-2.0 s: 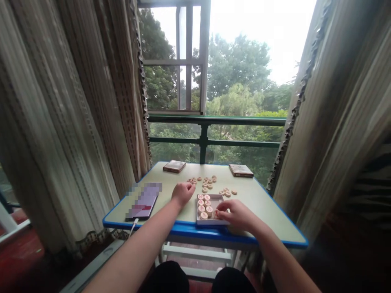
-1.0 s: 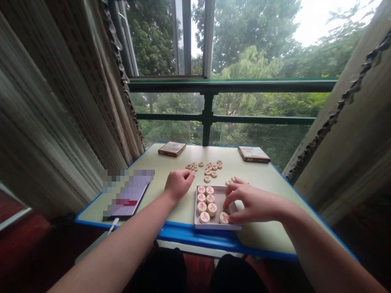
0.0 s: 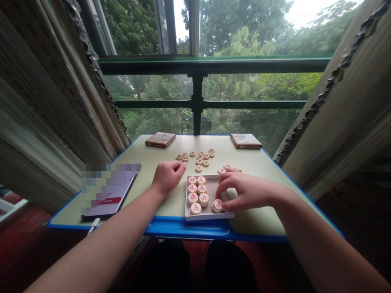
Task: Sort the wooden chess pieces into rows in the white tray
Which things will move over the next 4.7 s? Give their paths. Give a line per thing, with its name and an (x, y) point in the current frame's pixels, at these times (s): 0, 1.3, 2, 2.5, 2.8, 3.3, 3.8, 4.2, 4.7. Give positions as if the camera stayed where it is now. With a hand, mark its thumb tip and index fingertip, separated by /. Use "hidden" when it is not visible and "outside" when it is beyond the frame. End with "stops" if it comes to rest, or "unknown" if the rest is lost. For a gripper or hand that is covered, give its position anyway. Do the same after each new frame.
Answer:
round wooden chess piece with red character: (218, 205) (209, 207) (207, 208) stops
right hand: (221, 209)/(218, 203) (223, 208)/(217, 215) (217, 207)/(217, 215) (214, 209)/(205, 210) (211, 210)/(207, 210) (212, 208)/(208, 209) (217, 208)/(214, 216) (218, 198)/(215, 206) (212, 186)/(208, 189)

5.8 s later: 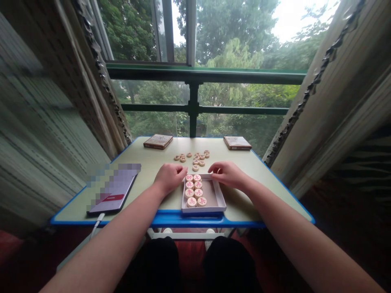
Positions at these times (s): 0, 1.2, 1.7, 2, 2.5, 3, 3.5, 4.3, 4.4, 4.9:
pile of wooden chess pieces: (197, 159) (197, 159) (199, 159) (199, 158) (202, 158) (201, 157) (205, 159) (202, 158) (202, 158) (198, 158)
left hand: (187, 168)/(180, 180) (187, 154)/(192, 150) (182, 155)/(188, 146) (184, 157)/(191, 152) (192, 155)/(192, 151) (194, 155)/(194, 155) (199, 161)/(197, 155) (184, 167)/(195, 153) (182, 166)/(195, 152) (181, 163)/(192, 145)
right hand: (212, 175)/(208, 174) (225, 165)/(215, 161) (223, 166)/(213, 162) (225, 164)/(214, 161) (222, 163)/(214, 163) (216, 164)/(210, 162) (216, 162)/(213, 160) (214, 162)/(208, 162) (215, 161)/(209, 158) (209, 164)/(204, 161)

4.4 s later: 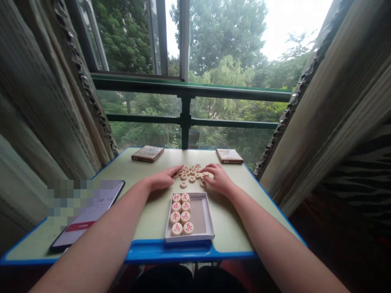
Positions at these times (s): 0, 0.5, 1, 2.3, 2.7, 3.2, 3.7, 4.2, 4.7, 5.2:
round wooden chess piece with red character: (188, 228) (188, 228) (188, 228) (188, 228) (188, 228) (188, 228) (188, 228) (187, 226) (187, 224) (178, 228)
white tray: (189, 217) (189, 217) (189, 217) (185, 220) (179, 218) stops
left hand: (171, 183)/(185, 167) (170, 179)/(182, 159) (178, 181)/(187, 169) (177, 170)/(183, 168) (177, 171)/(184, 168) (187, 172)/(192, 169) (189, 171)/(193, 172) stops
right hand: (205, 177)/(199, 174) (198, 181)/(194, 176) (196, 180)/(186, 179) (196, 194)/(199, 196) (194, 194)/(200, 196) (199, 177)/(201, 163) (196, 177)/(199, 165) (188, 225)/(189, 218) (189, 226)/(190, 220) (179, 235)/(179, 221)

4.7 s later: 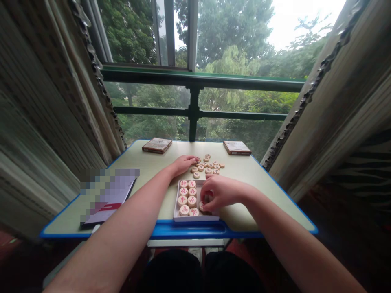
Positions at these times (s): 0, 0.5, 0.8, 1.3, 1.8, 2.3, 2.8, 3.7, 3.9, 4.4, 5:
round wooden chess piece with red character: (203, 207) (194, 210) stops
left hand: (199, 159)/(200, 160) (201, 161)/(201, 161) (201, 161)/(200, 161) (201, 161)/(200, 161) (201, 161)/(200, 162) (201, 161)/(200, 162) (200, 162)/(200, 162) (189, 168)/(200, 160) (188, 167)/(199, 162) (193, 165)/(199, 164) (190, 168)/(198, 162)
right hand: (204, 209)/(204, 204) (196, 216)/(195, 205) (198, 211)/(192, 205) (199, 209)/(198, 206) (205, 206)/(201, 216) (202, 193)/(197, 198) (202, 187)/(197, 191) (207, 165)/(207, 154) (209, 164)/(207, 157) (207, 163)/(204, 160) (221, 169)/(213, 162)

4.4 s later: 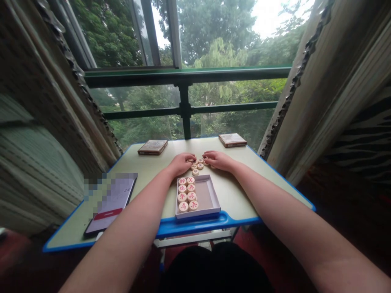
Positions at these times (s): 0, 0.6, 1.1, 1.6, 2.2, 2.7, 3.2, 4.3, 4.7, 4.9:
left hand: (191, 163)/(197, 161) (188, 166)/(195, 159) (187, 161)/(190, 159) (186, 161)/(189, 160) (190, 162)/(190, 157) (182, 162)/(188, 154) (188, 161)/(191, 158) (195, 162)/(194, 159) (181, 157)/(186, 151) (180, 159)/(186, 152)
right hand: (204, 159)/(201, 156) (218, 162)/(210, 157) (217, 163)/(214, 160) (215, 159)/(216, 163) (214, 157)/(210, 154) (211, 156)/(206, 156) (211, 157)/(210, 154) (212, 153)/(210, 149) (208, 162)/(208, 158) (208, 163)/(205, 159)

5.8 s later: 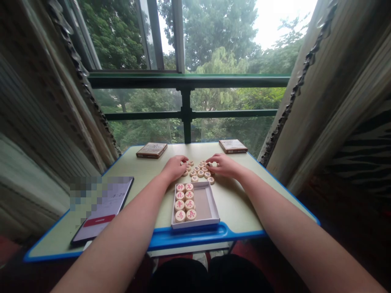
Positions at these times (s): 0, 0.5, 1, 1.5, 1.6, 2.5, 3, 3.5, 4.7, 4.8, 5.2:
left hand: (187, 164)/(189, 160) (191, 168)/(199, 165) (195, 169)/(197, 166) (193, 165)/(196, 165) (194, 166)/(196, 166) (192, 166)/(195, 167) (191, 168)/(192, 163) (194, 171)/(194, 166) (173, 163)/(176, 159) (174, 163)/(178, 161) (188, 168)/(188, 165)
right hand: (207, 168)/(204, 162) (209, 166)/(204, 166) (217, 156)/(213, 159) (215, 159)/(211, 161) (214, 162)/(212, 162) (202, 171)/(201, 171) (214, 170)/(211, 170) (215, 176)/(209, 173) (221, 168)/(221, 160) (223, 169)/(222, 164) (222, 170)/(219, 168)

